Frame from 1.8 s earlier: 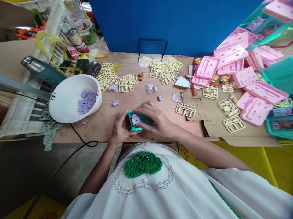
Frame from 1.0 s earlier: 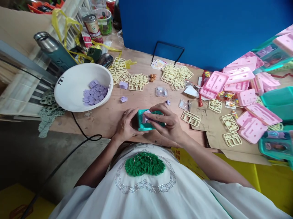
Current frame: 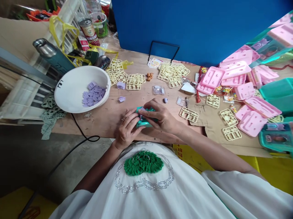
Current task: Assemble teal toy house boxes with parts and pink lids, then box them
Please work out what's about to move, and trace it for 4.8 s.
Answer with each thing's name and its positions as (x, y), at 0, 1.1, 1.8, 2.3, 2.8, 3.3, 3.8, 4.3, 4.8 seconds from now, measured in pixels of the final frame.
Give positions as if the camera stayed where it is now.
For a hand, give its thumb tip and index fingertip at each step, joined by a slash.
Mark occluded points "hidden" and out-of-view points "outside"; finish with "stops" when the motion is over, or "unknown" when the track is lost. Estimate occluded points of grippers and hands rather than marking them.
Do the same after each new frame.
teal toy house box: (145, 117) (151, 116) (149, 116) (152, 116) (152, 117) (151, 117) (149, 116) stops
small purple toy part: (142, 114) (144, 111) (144, 112) (154, 98) (149, 100) (150, 106) (145, 111) stops
left hand: (144, 126)/(143, 118) (142, 124)/(140, 117) (145, 123)/(142, 113) (144, 123)/(146, 112) (144, 123)/(148, 110) (145, 123)/(146, 114) (146, 122)/(141, 110) (145, 122)/(143, 115) (144, 122)/(145, 116)
right hand: (144, 118)/(136, 113) (148, 117)/(144, 105) (144, 115)/(142, 109) (155, 101)/(153, 96) (149, 103)/(149, 98) (151, 111)/(149, 101) (145, 114)/(142, 106) (149, 114)/(141, 109) (147, 117)/(139, 112)

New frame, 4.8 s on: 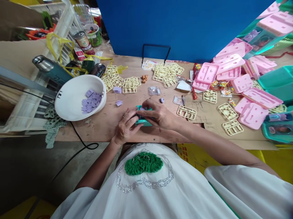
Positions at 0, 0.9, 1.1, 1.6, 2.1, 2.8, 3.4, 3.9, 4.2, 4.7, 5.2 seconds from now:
teal toy house box: (145, 117) (147, 120) (148, 120) (144, 119) (144, 122) (143, 123) (143, 123) (142, 122) (141, 119) (138, 119) (143, 119)
small purple toy part: (141, 114) hidden hidden (139, 111) (142, 109) (139, 112) (137, 114) (138, 112) (138, 111) (135, 110) (139, 118)
right hand: (142, 119)/(135, 114) (144, 115)/(136, 114) (144, 114)/(138, 116) (140, 114)/(136, 112) (142, 111)/(139, 108) (139, 114)/(136, 112) (144, 117)/(134, 113) (144, 118)/(135, 112) (146, 112)/(140, 105) (141, 114)/(140, 107) (142, 112)/(141, 110)

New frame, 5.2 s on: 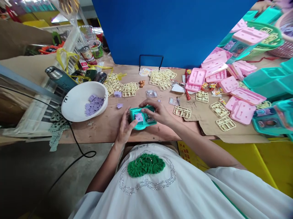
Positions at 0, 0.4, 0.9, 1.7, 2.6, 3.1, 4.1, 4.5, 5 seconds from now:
small purple toy part: (139, 117) (136, 114) (137, 120) (137, 123) (136, 119) (136, 122) (140, 122) (137, 118) (132, 111)
left hand: (135, 119)/(130, 106) (132, 116)/(132, 109) (133, 119)/(131, 109) (136, 120)/(133, 112) (135, 116)/(133, 113) (135, 119)/(132, 117) (133, 116)/(135, 122) (131, 110)/(132, 116) (126, 104)/(129, 109)
right hand: (141, 110)/(140, 109) (138, 120)/(133, 111) (140, 119)/(144, 97) (138, 122)/(146, 100) (137, 120)/(145, 98) (138, 122)/(145, 100) (137, 125)/(142, 125) (138, 122)/(135, 114) (134, 114)/(132, 110)

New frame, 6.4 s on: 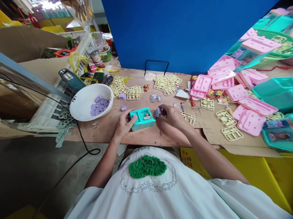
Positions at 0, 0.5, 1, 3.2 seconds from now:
small purple toy part: (158, 113) (157, 115) (152, 111) (142, 112)
left hand: (137, 116)/(135, 110) (138, 125)/(136, 110) unknown
right hand: (161, 114)/(158, 110) (158, 118)/(153, 114) (154, 112)/(151, 108) (144, 114)/(141, 107)

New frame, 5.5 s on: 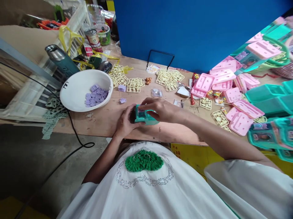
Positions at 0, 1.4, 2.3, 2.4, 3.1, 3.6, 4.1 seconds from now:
right hand: (145, 111)/(137, 112) (143, 113)/(140, 118) (144, 113)/(139, 120) (144, 114)/(139, 119) stops

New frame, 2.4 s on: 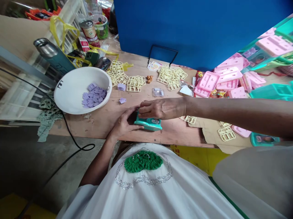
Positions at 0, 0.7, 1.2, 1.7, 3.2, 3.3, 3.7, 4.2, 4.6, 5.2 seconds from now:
small purple toy part: hidden hidden hidden hidden (145, 112) (145, 112) (144, 111) (146, 116) (141, 117) (143, 120)
right hand: (146, 117)/(140, 122) (146, 118)/(142, 122) (143, 116)/(143, 121) (142, 118)/(141, 120) (146, 118)/(142, 109) (146, 118)/(142, 109) (146, 119)/(141, 110) (150, 122)/(157, 103) (145, 123)/(153, 102) (146, 124)/(143, 115)

